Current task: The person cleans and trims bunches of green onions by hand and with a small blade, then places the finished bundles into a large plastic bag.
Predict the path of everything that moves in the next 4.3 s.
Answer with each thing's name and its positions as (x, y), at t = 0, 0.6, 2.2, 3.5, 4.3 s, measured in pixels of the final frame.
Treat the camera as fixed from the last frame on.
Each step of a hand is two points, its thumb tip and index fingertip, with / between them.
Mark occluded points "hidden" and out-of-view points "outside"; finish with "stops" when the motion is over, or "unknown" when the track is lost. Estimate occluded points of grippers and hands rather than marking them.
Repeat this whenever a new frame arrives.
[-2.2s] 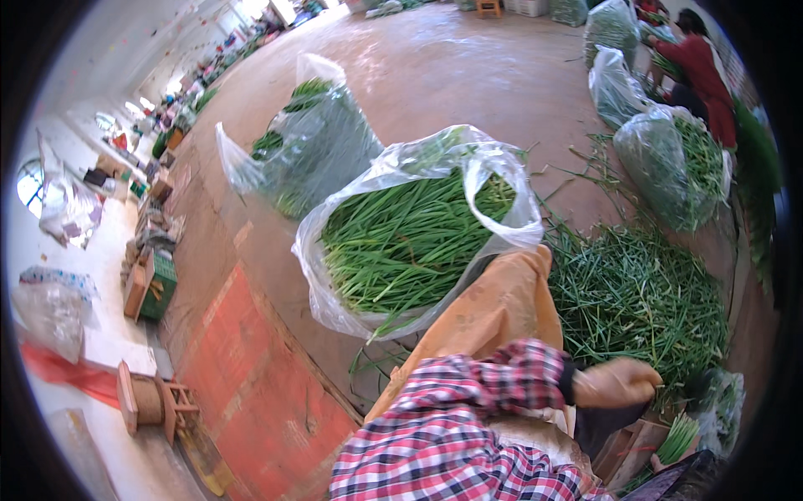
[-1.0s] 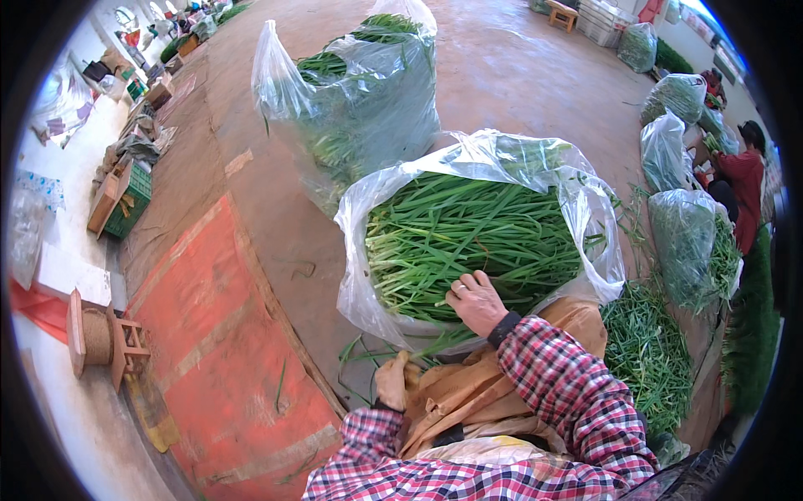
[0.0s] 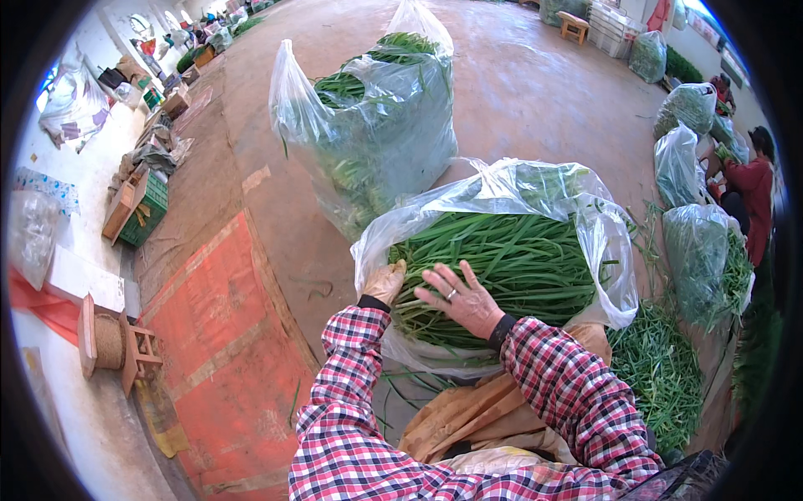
bunch of green onions: hidden (473, 298) (566, 270) (509, 346) (443, 344)
left hand: (403, 259)/(399, 270) (410, 322)/(415, 318) (547, 281)/(569, 240) (450, 437)/(425, 281) (392, 318)/(384, 287)
right hand: (450, 308)/(421, 289) (458, 309)/(440, 299) (554, 263)/(579, 225) (435, 390)/(457, 346) (563, 222)/(534, 221)

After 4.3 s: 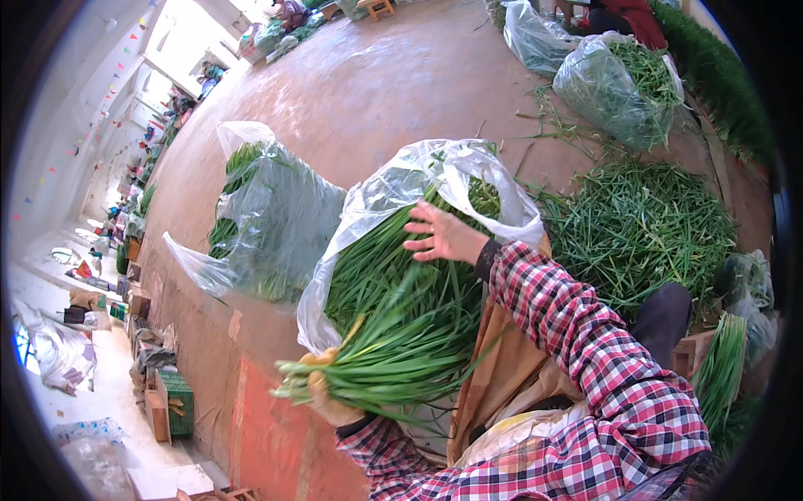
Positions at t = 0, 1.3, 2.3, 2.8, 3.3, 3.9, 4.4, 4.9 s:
bunch of green onions: (374, 369) (579, 299) (564, 334) (529, 334) (536, 331) (541, 330) (532, 334) (535, 319)
left hand: (319, 377)/(307, 360) (551, 346)/(560, 326) (529, 378)/(535, 347) (505, 367)/(507, 348) (507, 356)/(517, 348) (492, 366)/(500, 348) (495, 367)/(501, 354) (484, 347)/(491, 339)
right hand: (420, 203)/(409, 217) (604, 291)/(594, 277) (592, 319)/(598, 302) (635, 320)/(644, 309) (612, 285)/(604, 286) (579, 324)/(582, 314) (617, 312)/(629, 306) (629, 321)/(632, 318)

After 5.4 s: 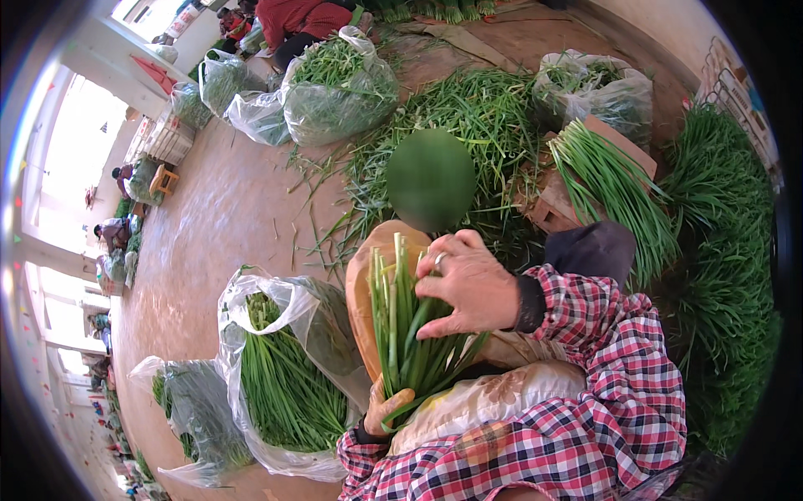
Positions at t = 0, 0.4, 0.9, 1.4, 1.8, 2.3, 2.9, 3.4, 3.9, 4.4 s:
bunch of green onions: (414, 332) (422, 329) (421, 331) (427, 346) (417, 351) (409, 339) (426, 301) (407, 319) (396, 342) (395, 353)
left hand: (405, 393)/(406, 363) (416, 382)/(412, 361) (426, 380)/(401, 345) (400, 397)/(406, 376) (400, 397)/(402, 380) (416, 392)/(387, 359) (439, 361)/(392, 322) (346, 352)/(354, 308) (400, 391)/(405, 366) (352, 415)/(383, 385)
right hand: (427, 331)/(429, 296) (426, 232)/(432, 235) (416, 284)/(418, 272) (399, 214)/(399, 225) (406, 255)/(405, 247) (446, 305)/(433, 307) (400, 257)/(374, 258) (400, 269)/(351, 283) (409, 281)/(402, 265) (404, 316)/(407, 312)

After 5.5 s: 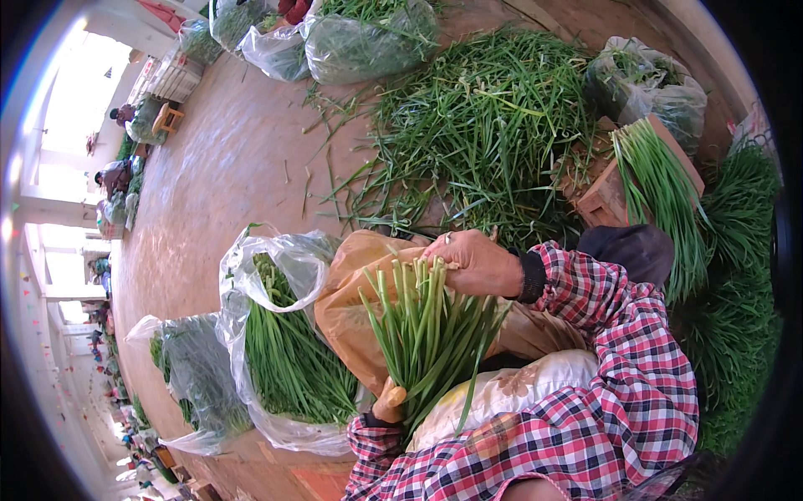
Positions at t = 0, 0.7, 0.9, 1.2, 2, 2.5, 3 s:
left hand: (412, 393)/(419, 365) (420, 380)/(418, 354) (405, 375)/(409, 354) (413, 371)/(416, 354) (370, 394)/(399, 365) (381, 393)/(398, 370) (388, 390)/(408, 365)
right hand: (429, 276)/(426, 271) (439, 300)/(428, 292) (453, 264)/(439, 267) (481, 164)/(482, 148) (457, 248)/(438, 247) (538, 100)/(534, 120) (471, 303)/(468, 287)

